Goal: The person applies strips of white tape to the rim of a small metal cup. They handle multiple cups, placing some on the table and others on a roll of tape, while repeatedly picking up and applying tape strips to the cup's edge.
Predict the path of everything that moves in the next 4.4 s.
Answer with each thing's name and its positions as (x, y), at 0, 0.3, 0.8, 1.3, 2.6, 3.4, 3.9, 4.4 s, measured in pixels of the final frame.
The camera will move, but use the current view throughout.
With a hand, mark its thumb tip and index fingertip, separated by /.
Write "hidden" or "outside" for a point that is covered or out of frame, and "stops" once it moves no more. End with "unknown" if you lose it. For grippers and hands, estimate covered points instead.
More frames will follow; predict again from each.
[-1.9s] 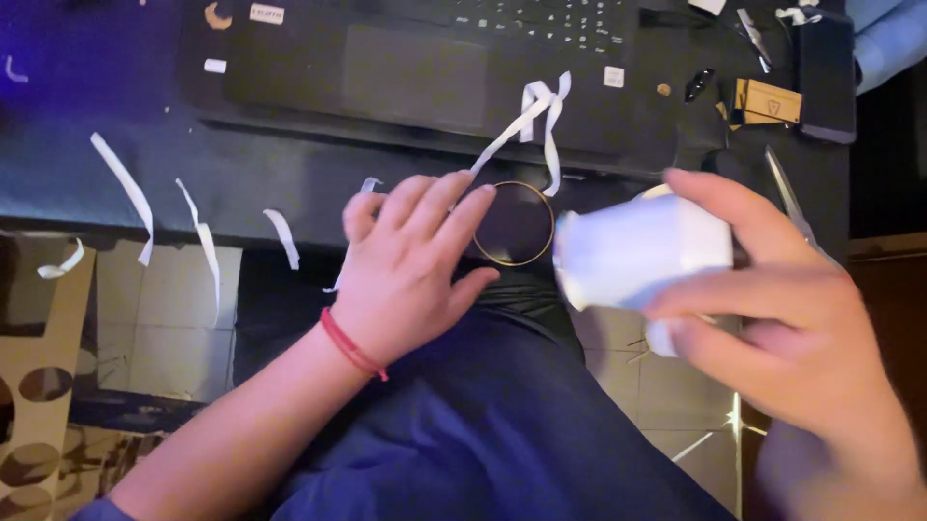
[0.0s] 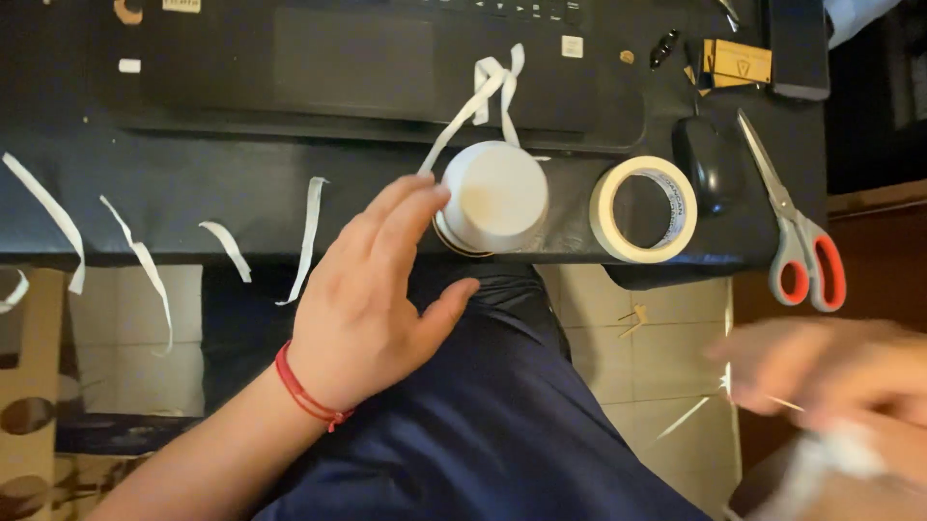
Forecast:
white metal cup: (491, 197) (505, 197) (506, 196) (508, 199) (442, 218) (411, 238) (488, 204) (313, 185)
strip of white tape: (823, 460) (595, 375) (521, 337) hidden (547, 317) (537, 302) (535, 307) (521, 315)
left hand: (469, 278)/(441, 193) (513, 262)/(489, 123) (524, 260)/(478, 116) (526, 261)/(486, 114) (472, 284)/(381, 175) (447, 283)/(350, 167) (517, 262)/(446, 106) (379, 255)/(91, 68)
right hand: (806, 412)/(784, 393) (600, 358)/(593, 367) (524, 323)/(540, 333) (524, 326)/(541, 338) (557, 307)/(576, 318) (542, 297)/(564, 303) (542, 294)/(559, 307) (529, 304)/(540, 314)

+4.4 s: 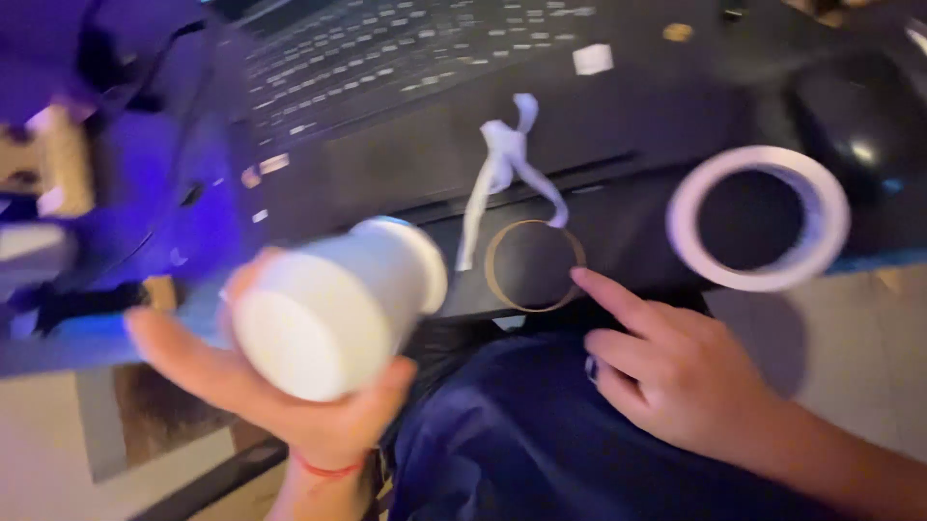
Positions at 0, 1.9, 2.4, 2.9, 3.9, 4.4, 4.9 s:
white metal cup: (338, 311) (173, 232) stops
white metal cup: hidden hidden (27, 415) (127, 390) (557, 285) (552, 283) (533, 279)
strip of white tape: (591, 369) hidden (583, 358) (584, 376) (689, 410) (693, 410) (639, 405)
left hand: (401, 356)/(145, 329) (4, 297)/(22, 286) (54, 435)/(53, 428) unknown

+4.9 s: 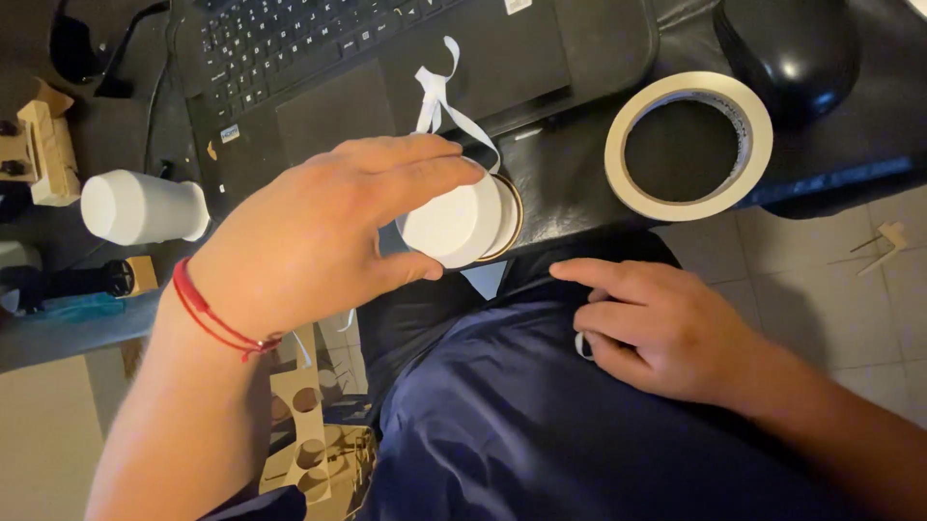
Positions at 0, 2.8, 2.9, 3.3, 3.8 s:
white metal cup: (17, 260) hidden hidden (384, 469) (324, 409)
strip of white tape: (582, 346) (565, 376) (574, 390) (539, 79) (394, 94)
right hand: (586, 327)/(585, 324) (587, 346)/(587, 338) (587, 346)/(589, 342) (526, 309)/(642, 75) (442, 257)/(484, 54)

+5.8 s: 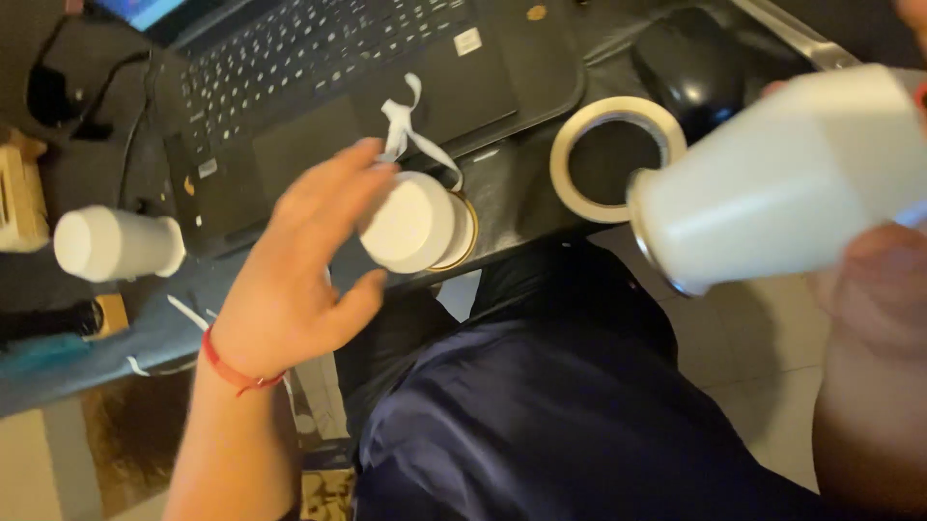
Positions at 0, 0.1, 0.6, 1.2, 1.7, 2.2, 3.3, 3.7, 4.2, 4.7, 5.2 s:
white metal cup: hidden (761, 170) (601, 133) (617, 134) (625, 117) (633, 120) stops
white metal cup: (416, 223) (416, 223) (416, 223) (416, 223) (416, 223) (416, 223) outside outside outside outside (404, 461)
strip of white tape: hidden hidden (557, 40) (648, 28) outside (796, 235) (504, 422) outside (411, 513) outside outside
left hand: (373, 274)/(387, 174) (352, 266)/(346, 172) (414, 283)/(376, 185) (435, 293)/(406, 234) (605, 311)/(595, 214) (448, 284)/(374, 171) outside/(352, 477) outside outside outside/(346, 512) (340, 520)/(348, 395)

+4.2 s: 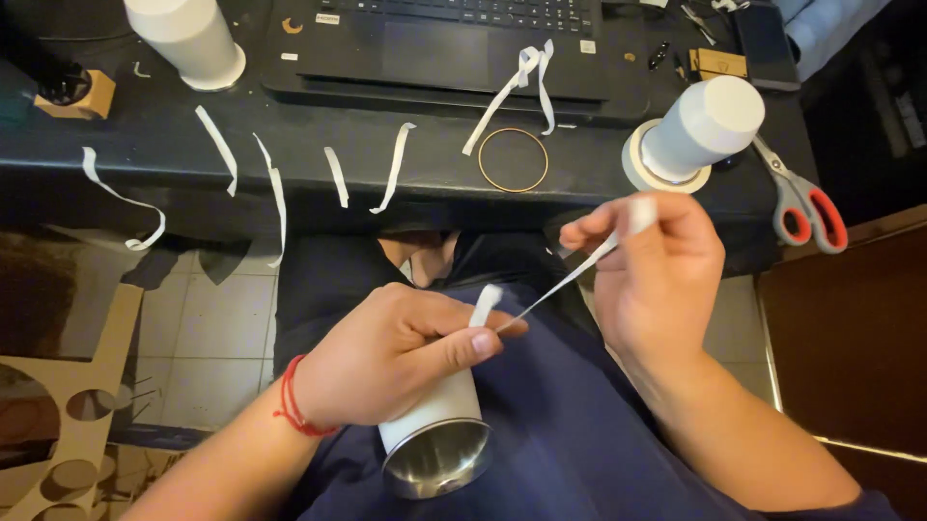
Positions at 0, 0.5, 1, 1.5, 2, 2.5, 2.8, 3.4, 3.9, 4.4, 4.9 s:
white metal cup: (433, 431) (393, 402) (454, 322) (457, 327) (459, 326) (458, 331) (463, 326) (462, 321) (470, 324) (463, 339) (460, 328)
strip of white tape: (562, 282) (757, 338) (545, 376) (542, 377) (540, 374) (537, 379) (571, 377) (562, 367) (508, 296) (502, 307) (496, 306)
left hand: (497, 346)/(517, 345) (329, 411)/(408, 335) (451, 306)/(435, 238) (462, 310)/(443, 243) (462, 307)/(449, 246) (485, 315)/(475, 260) (470, 290)/(476, 255) (461, 287)/(469, 226) (467, 284)/(480, 223) (438, 285)/(512, 242) (459, 287)/(460, 211)
right hand: (631, 205)/(624, 217) (794, 268)/(774, 272) (495, 296)/(551, 327) (497, 297)/(549, 332) (500, 297)/(548, 327) (490, 307)/(543, 332) (515, 300)/(539, 316) (504, 291)/(530, 312) (517, 296)/(542, 311) (521, 308)/(541, 321) (511, 309)/(512, 315)

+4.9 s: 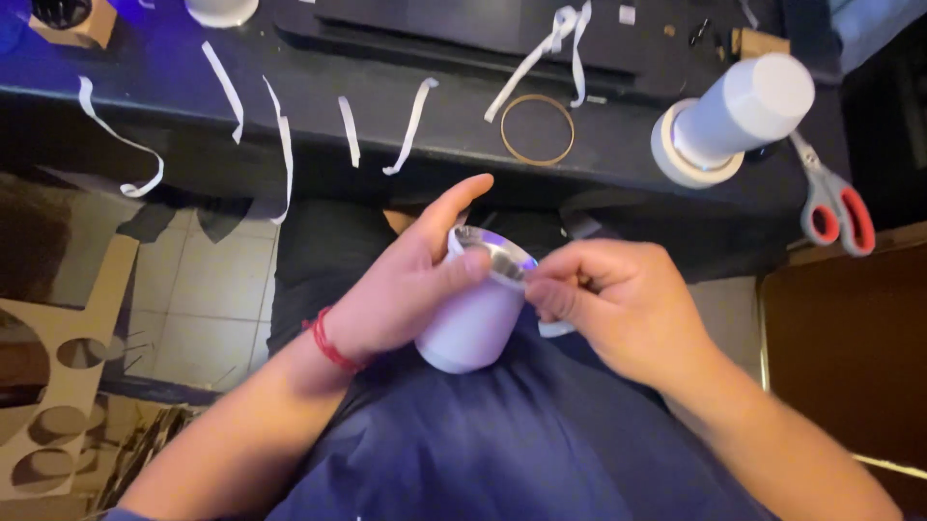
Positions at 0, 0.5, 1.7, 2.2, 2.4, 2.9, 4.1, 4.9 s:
white metal cup: (474, 304) (477, 315) (480, 329) (478, 321) (480, 324) (477, 335) (497, 341) (494, 360)
strip of white tape: (514, 284) (505, 278) (505, 303) (504, 297) (503, 296) (499, 301) (514, 309) (534, 372)
left hand: (480, 259)/(483, 182) (455, 232)/(512, 208) (466, 250)/(522, 205) (461, 252)/(495, 193) (461, 251)/(503, 198) (461, 243)/(524, 202) (507, 320)/(526, 315) (453, 378)/(445, 384)
right hand: (531, 288)/(530, 295) (537, 278)/(530, 266) (536, 304)/(526, 306) (544, 300)/(524, 259) (542, 298)/(529, 241) (537, 300)/(520, 300) (542, 299)/(522, 317) (611, 354)/(522, 306)

